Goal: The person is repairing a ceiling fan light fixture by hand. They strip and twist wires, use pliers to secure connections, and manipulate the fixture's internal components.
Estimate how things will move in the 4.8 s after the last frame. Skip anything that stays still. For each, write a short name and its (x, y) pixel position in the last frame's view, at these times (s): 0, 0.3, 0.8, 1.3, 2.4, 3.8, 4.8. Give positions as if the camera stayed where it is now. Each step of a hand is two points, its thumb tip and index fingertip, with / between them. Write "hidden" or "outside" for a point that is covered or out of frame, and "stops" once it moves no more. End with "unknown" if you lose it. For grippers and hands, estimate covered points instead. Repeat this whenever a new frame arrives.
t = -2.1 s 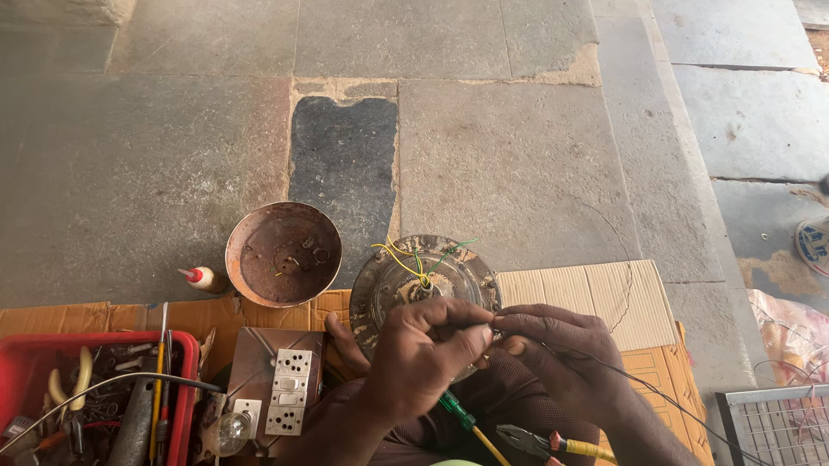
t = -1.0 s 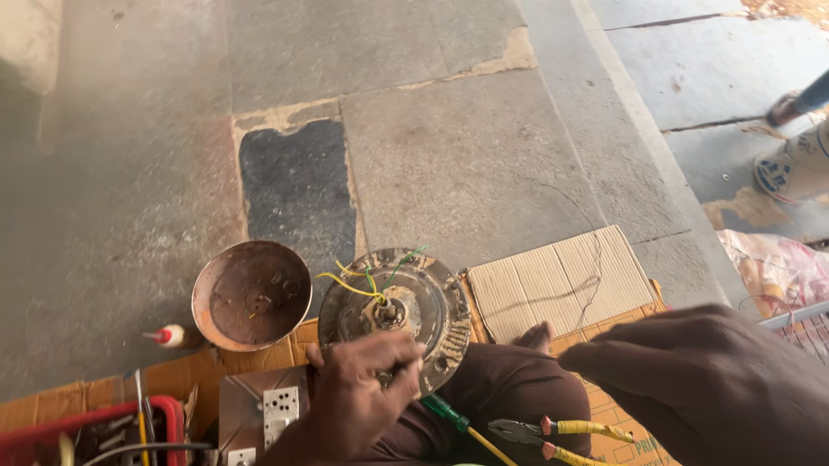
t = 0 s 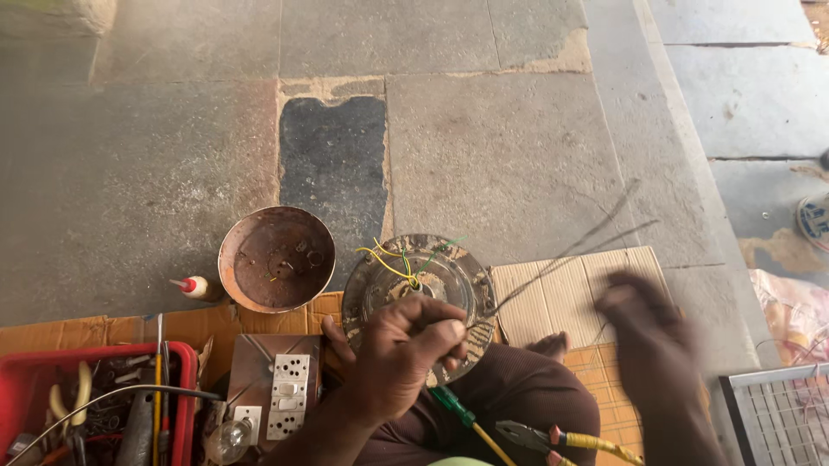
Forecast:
thin black wire with small metal end piece: (560, 263) (564, 270) (554, 250) (529, 241) (638, 294) (614, 374) (565, 286)
left hand: (454, 329)/(461, 325) (461, 328)/(463, 323) (457, 316)/(457, 306) (450, 293)/(447, 289) (473, 325)/(484, 316) (478, 324)/(486, 317) (461, 317)/(469, 305)
right hand: (606, 294)/(595, 277) (520, 310)/(506, 311) (526, 289)/(506, 282) (502, 311)/(499, 305) (503, 337)/(501, 313) (509, 336)/(501, 313) (497, 331)/(484, 325)

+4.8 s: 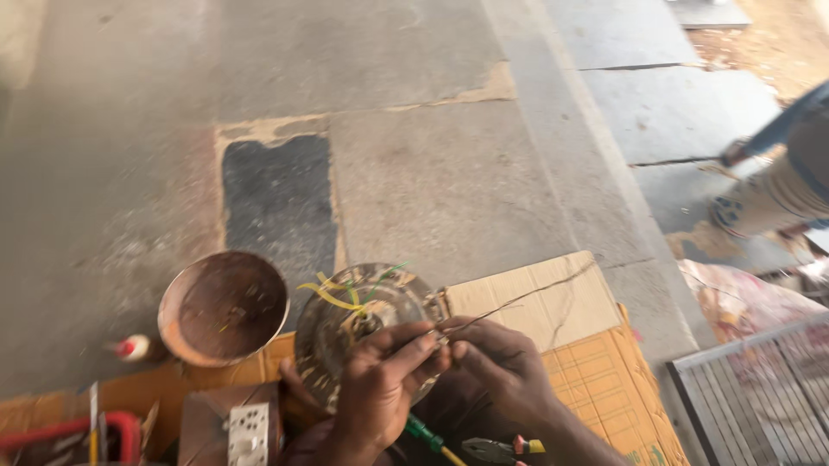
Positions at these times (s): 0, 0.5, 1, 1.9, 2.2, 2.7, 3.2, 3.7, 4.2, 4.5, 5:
thin black wire with small metal end piece: (518, 299) (518, 307) (551, 376) (467, 398) (464, 382) (461, 359) (489, 314) (498, 292) (518, 323) (517, 308) (524, 298)
left hand: (423, 341)/(429, 328) (419, 346)/(426, 334) (431, 368)/(442, 359) (447, 398)/(456, 390) (449, 388)/(455, 380) (438, 373)/(445, 363) (442, 371)/(448, 364) (450, 370)/(451, 355) (452, 378)/(451, 364) (456, 377)/(459, 360) (437, 345)/(440, 336)
right hand: (460, 351)/(446, 347) (455, 351)/(443, 344) (472, 375)/(456, 367) (477, 398)/(474, 386) (473, 385)/(479, 380) (460, 383)/(450, 354) (459, 383)/(453, 369) (460, 372)/(454, 356) (463, 373)/(457, 372) (462, 367)/(453, 371) (575, 429)/(561, 400)

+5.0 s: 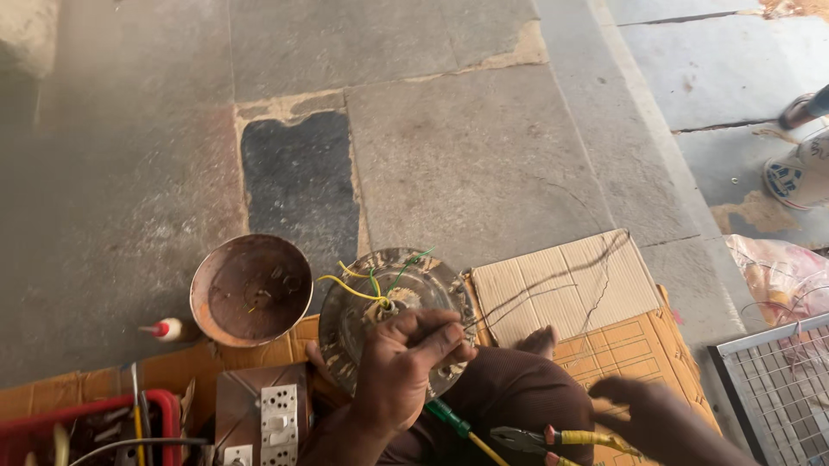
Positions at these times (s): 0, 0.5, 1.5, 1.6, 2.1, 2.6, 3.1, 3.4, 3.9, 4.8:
thin black wire with small metal end piece: (544, 281) (528, 257) (509, 306) (509, 304) (610, 353) (606, 354) (600, 359) (600, 348) (594, 337) hidden
yellow-handled pliers: (551, 445) (552, 446) (507, 341) (509, 340) (528, 339) (525, 336) (529, 334) (525, 335) (527, 331) (525, 400)
left hand: (453, 329)/(456, 320) (433, 325)/(442, 317) (451, 364)/(459, 347) (451, 361)/(461, 345) (466, 357)/(467, 340) (468, 343)/(474, 328) (469, 348)/(477, 331) (467, 346)/(476, 332) (465, 332)/(474, 315) (447, 378)/(475, 351)
right hand: (599, 411)/(585, 382) (597, 465)/(604, 455) (578, 365)/(561, 344) (583, 363)/(562, 343) (569, 345)/(589, 304) (591, 347)/(577, 305) (603, 346)/(582, 296) (564, 359)/(574, 308) (591, 359)/(573, 315) (564, 458)/(544, 453)

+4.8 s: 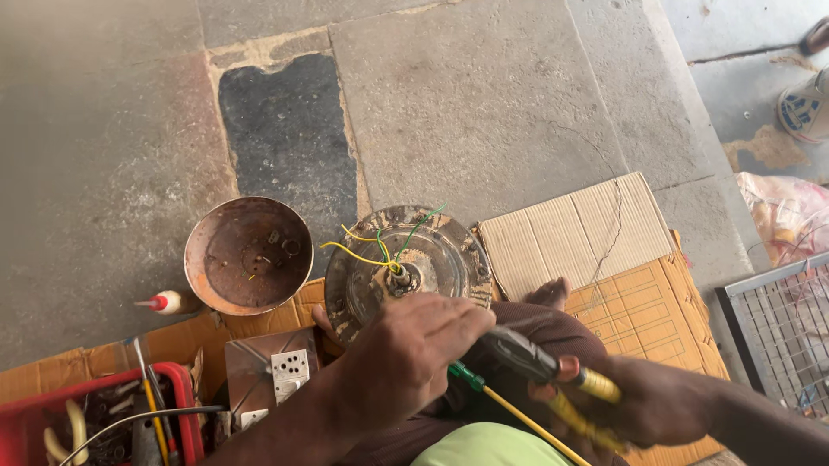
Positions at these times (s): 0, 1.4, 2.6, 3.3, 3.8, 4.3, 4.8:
thin black wire with small metal end piece: hidden (613, 330) (612, 332) (593, 315) (572, 330) (552, 317) (592, 339)
yellow-handled pliers: (554, 378) (564, 309) (564, 317) (558, 345) (566, 380) (565, 358) (570, 336)
left hand: (457, 341)/(488, 315) (482, 303)/(492, 280) (478, 313)/(489, 292) (464, 309)/(483, 285) (462, 330)/(492, 301) (475, 299)/(482, 314) (481, 328)/(495, 315)
right hand: (571, 404)/(549, 398) (595, 349)/(580, 287) (598, 354)/(577, 294) (593, 382)/(561, 326) (616, 437)/(579, 429) (603, 409)/(552, 374) (598, 369)/(587, 311)

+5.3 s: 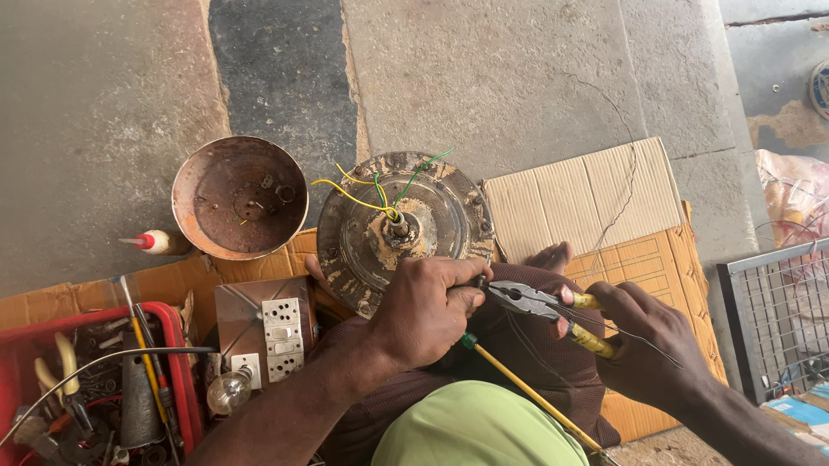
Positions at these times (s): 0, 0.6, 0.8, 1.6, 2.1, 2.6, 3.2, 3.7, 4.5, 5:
thin black wire with small metal end piece: (589, 318) (508, 314) (503, 313) (422, 302) (460, 290) (440, 278) (435, 257) (447, 241) (468, 230) (458, 245)
yellow-handled pliers: (562, 311) (558, 309) (553, 308) (546, 391) stops
left hand: (478, 293)/(487, 276) (468, 274)/(489, 259) (459, 264)/(491, 243) (416, 310)/(427, 289) (453, 313)/(456, 292) (418, 267)/(418, 247) (415, 254)/(415, 229) (422, 241)/(418, 216) (444, 232)/(447, 210) (422, 254)/(422, 233)
right hand: (587, 349)/(586, 296) (594, 360)/(552, 316) (570, 357)/(547, 332) (631, 329)/(625, 287) (459, 324)/(460, 273) (465, 294)/(452, 277) (457, 283)/(448, 276) (456, 275)/(461, 267) (451, 282)/(456, 265) (470, 264)/(466, 247)

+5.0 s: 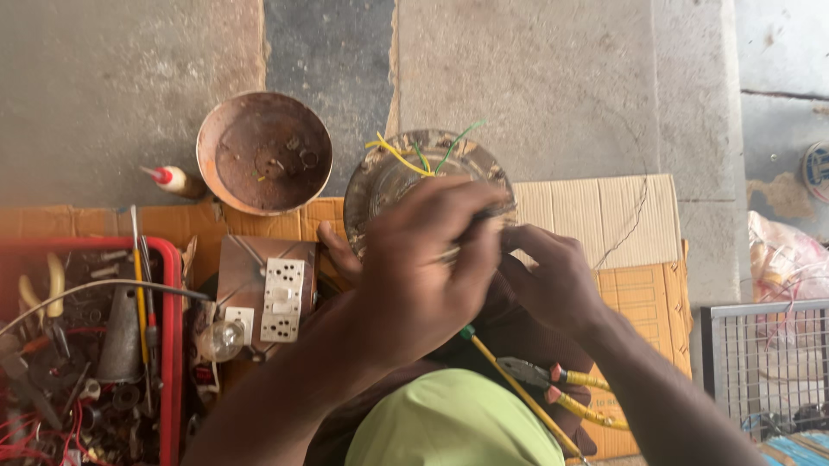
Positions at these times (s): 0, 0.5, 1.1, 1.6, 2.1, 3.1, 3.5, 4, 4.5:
thin black wire with small metal end piece: (503, 230) (458, 220) (435, 291) hidden hidden (719, 389) (714, 387) (485, 317) (485, 268)
left hand: (488, 219)/(493, 199) (366, 267)/(361, 251) (413, 296)/(416, 283) (503, 308)/(506, 297) (657, 327)/(690, 316) (700, 380)/(695, 385) (705, 373)/(700, 378) (446, 256)/(461, 245) (463, 169)/(458, 147)
right hand: (499, 259)/(498, 241) (574, 254)/(561, 223) (662, 242)/(629, 233) (621, 307)/(620, 294) (648, 302)/(642, 277) (650, 303)/(623, 269) (662, 302)/(630, 264) (692, 352)/(673, 289) (521, 291)/(495, 222)

